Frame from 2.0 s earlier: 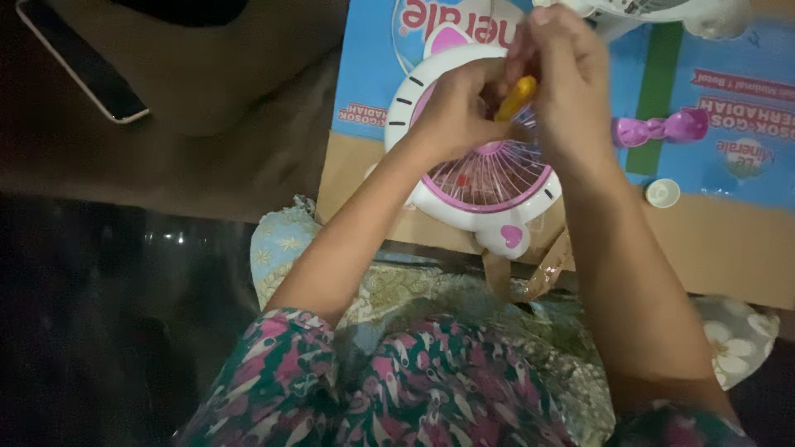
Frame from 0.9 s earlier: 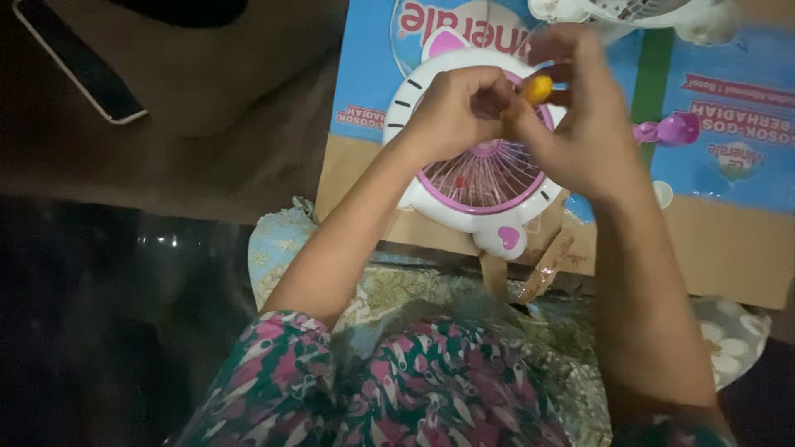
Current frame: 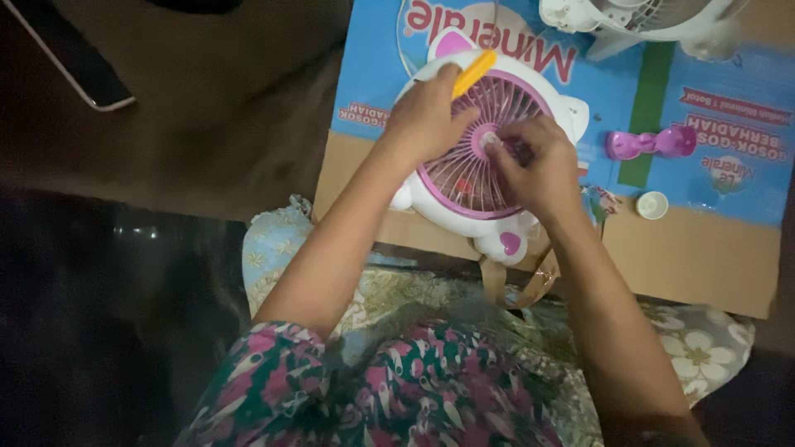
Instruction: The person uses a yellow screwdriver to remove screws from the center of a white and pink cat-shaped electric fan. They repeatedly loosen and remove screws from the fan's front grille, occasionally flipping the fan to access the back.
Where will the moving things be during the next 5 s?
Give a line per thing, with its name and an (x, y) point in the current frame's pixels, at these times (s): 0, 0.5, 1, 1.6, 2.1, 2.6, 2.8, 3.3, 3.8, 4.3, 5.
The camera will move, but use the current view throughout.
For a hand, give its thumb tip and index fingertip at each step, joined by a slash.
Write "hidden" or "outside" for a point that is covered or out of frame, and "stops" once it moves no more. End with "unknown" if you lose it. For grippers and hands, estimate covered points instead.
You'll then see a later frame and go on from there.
white and pink cat-shaped fan grille: (484, 143) (482, 141) (483, 141) (489, 143) (518, 135) (590, 134) (607, 78) (539, 76) (518, 104) (527, 116) (526, 109)
yellow screwdriver: (467, 79) (468, 89) (468, 89) (522, 126) (601, 158) (680, 166) (770, 157) (615, 168) (590, 176) (576, 164) (557, 137)
left hand: (479, 111)/(458, 65) (480, 124)/(459, 73) (478, 134)/(460, 76) (509, 147)/(527, 110) (483, 212)/(524, 158) (553, 198)/(598, 166) (533, 94)/(583, 49) (456, 47)/(459, 28) (436, 79)/(442, 62) (449, 84)/(454, 62) (454, 85)/(443, 56)
right hand: (492, 146)/(502, 135) (491, 144)/(496, 135) (497, 144)/(498, 134) (545, 111)/(539, 115) (649, 172)/(636, 175) (708, 202)/(675, 181) (770, 205)/(739, 177) (641, 197)/(625, 183) (590, 183)/(599, 179) (573, 169)/(586, 165) (562, 142)/(569, 157)

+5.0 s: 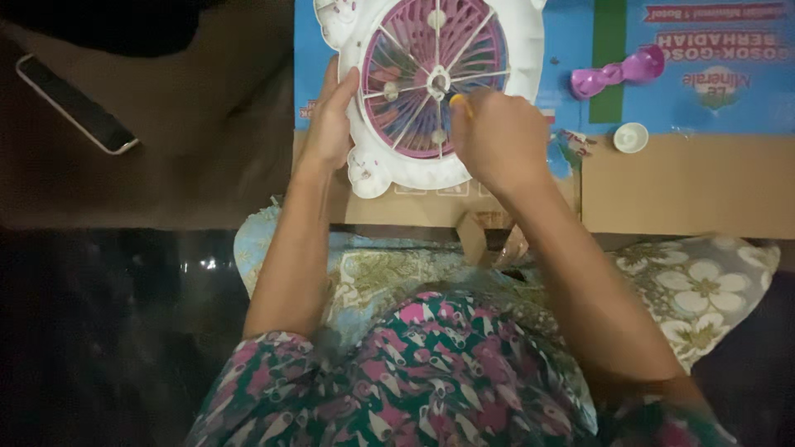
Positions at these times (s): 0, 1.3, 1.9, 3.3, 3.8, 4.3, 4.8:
white and pink cat-shaped fan grille: (437, 79) (442, 61) (506, 133) (455, 121) stops
yellow screwdriver: (456, 99) (505, 127) hidden (522, 118) (504, 107) (466, 112) (455, 107)
left hand: (352, 74)/(349, 51) (330, 55)/(329, 3) (485, 198)/(491, 136) (464, 131)/(463, 112) (457, 125)/(465, 114) (459, 124)/(461, 114) (461, 129)/(462, 101)
right hand: (460, 103)/(476, 115) (516, 141)/(510, 144) (644, 140)/(645, 132) (523, 133)/(535, 103) (506, 110)/(540, 112) (486, 122)/(497, 101) (455, 127)/(449, 116)

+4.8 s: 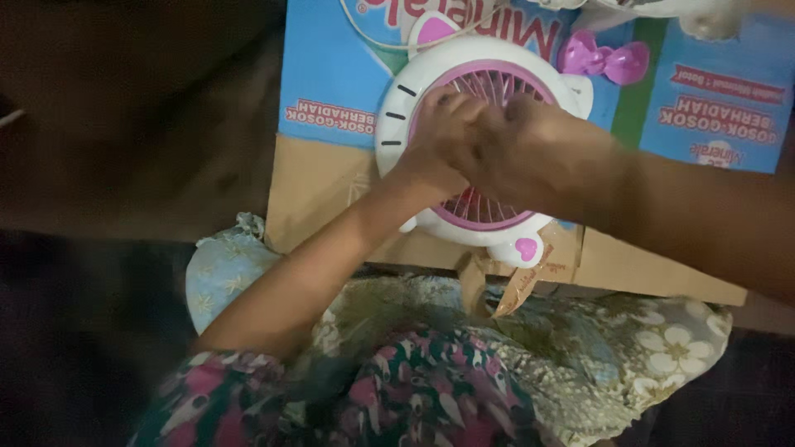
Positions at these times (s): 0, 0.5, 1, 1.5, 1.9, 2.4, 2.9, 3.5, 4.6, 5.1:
white and pink cat-shaped fan grille: (482, 143) (487, 144) (490, 142) (498, 136) (493, 147) (494, 144) (495, 146) (492, 140) (501, 141) (502, 141)
yellow screwdriver: (514, 137) (517, 134) (542, 133) (541, 130) (552, 112) (552, 114) (541, 130) (544, 125) (546, 149) hidden
left hand: (491, 152)/(501, 124) (514, 148)/(504, 132) (519, 145)/(506, 129) (528, 142)/(528, 112) (543, 135)/(542, 104) (542, 138)/(546, 101) (528, 139)/(539, 106) (536, 137)/(533, 117) (534, 140)/(539, 116) (550, 157)/(558, 107)
right hand: (504, 156)/(498, 143) (596, 22)/(566, 100) (633, 46)/(600, 100) (585, 48)/(568, 91) (605, 41)/(583, 68) (596, 43)/(565, 76) (576, 36)/(555, 73) (600, 36)/(571, 61) (580, 67)/(569, 107) (579, 81)/(555, 111)

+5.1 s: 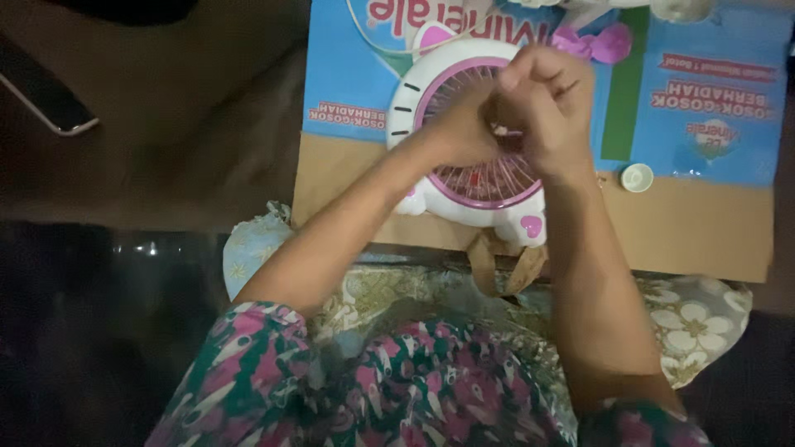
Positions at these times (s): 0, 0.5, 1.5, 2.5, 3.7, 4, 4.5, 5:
yellow screwdriver: hidden hidden (520, 123) hidden (517, 107) (523, 103) stops
left hand: (527, 143)/(531, 99) (505, 144)/(516, 100) (510, 140)/(516, 104) (507, 140)/(519, 91) (513, 134)/(515, 101) stops
right hand: (538, 68)/(523, 98) (536, 55)/(541, 101) (551, 27)/(532, 84) (549, 42)/(541, 93) (534, 101)/(569, 89) (547, 110)/(547, 83) (548, 100)/(542, 69) (539, 101)/(536, 70)

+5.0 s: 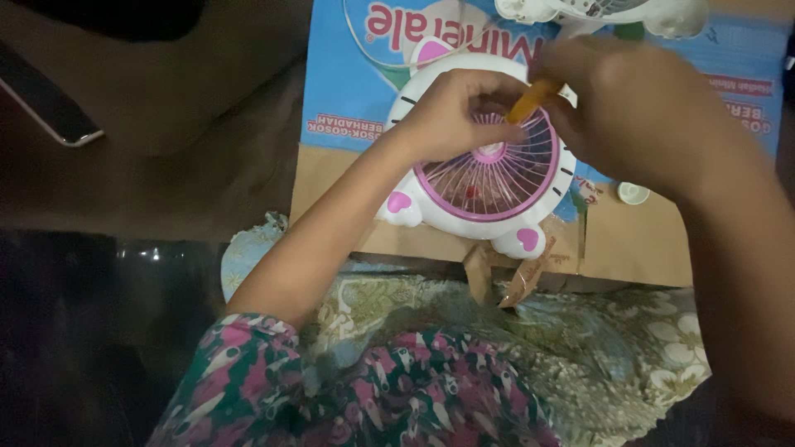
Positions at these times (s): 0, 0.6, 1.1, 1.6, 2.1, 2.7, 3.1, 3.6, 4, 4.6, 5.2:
yellow screwdriver: (528, 104) (516, 90) (522, 112) (534, 108) (528, 101) (533, 100) (519, 112) (520, 122) (528, 100) (533, 104) (585, 103)
left hand: (520, 138)/(530, 98) (520, 132)/(524, 102) (518, 139)/(535, 99) (518, 131)/(527, 108) (512, 135)/(526, 109) (515, 134)/(529, 106) (512, 139)/(529, 94) (513, 148)/(520, 112) (507, 133)/(516, 106) (512, 137)/(511, 107) (483, 149)/(497, 134)
right hand: (544, 104)/(541, 73) (526, 103)/(557, 77) (531, 94)/(558, 85) (521, 121)/(544, 78) (514, 109)/(527, 84) (521, 111)/(528, 68) (543, 102)/(536, 85) (516, 99)/(549, 90) (511, 112)/(526, 73) (505, 120)/(525, 78) (635, 96)/(646, 90)

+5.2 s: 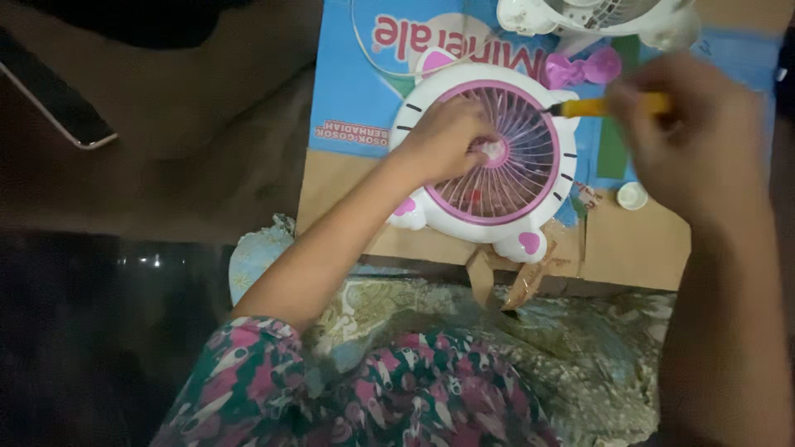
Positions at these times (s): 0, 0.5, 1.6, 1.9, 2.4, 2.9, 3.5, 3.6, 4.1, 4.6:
white and pink cat-shaped fan grille: (488, 151) (481, 148) (530, 124) (593, 104) (575, 51) (539, 104) (597, 91) (586, 93) (504, 117) (493, 116)
yellow screwdriver: (574, 108) (548, 139) (734, 137) outside (526, 71) (453, 146) outside outside (653, 126) (581, 203)
left hand: (479, 154)/(492, 139) (490, 151)/(490, 140) (517, 147)/(520, 130) (411, 82)/(424, 51) (491, 94)/(508, 79) (498, 96)/(529, 94) (450, 100)/(462, 106) (451, 107)/(475, 104) (401, 148)/(436, 126) (394, 153)/(429, 122)
right hand: (621, 101)/(632, 95) (559, 164)/(557, 154) (644, 127)/(675, 141) (683, 135)/(726, 146) (510, 105)/(533, 89) (492, 148)/(505, 130) (770, 77)/outside (775, 86)/(794, 104) (615, 114)/(596, 108) (584, 223)/(580, 202)

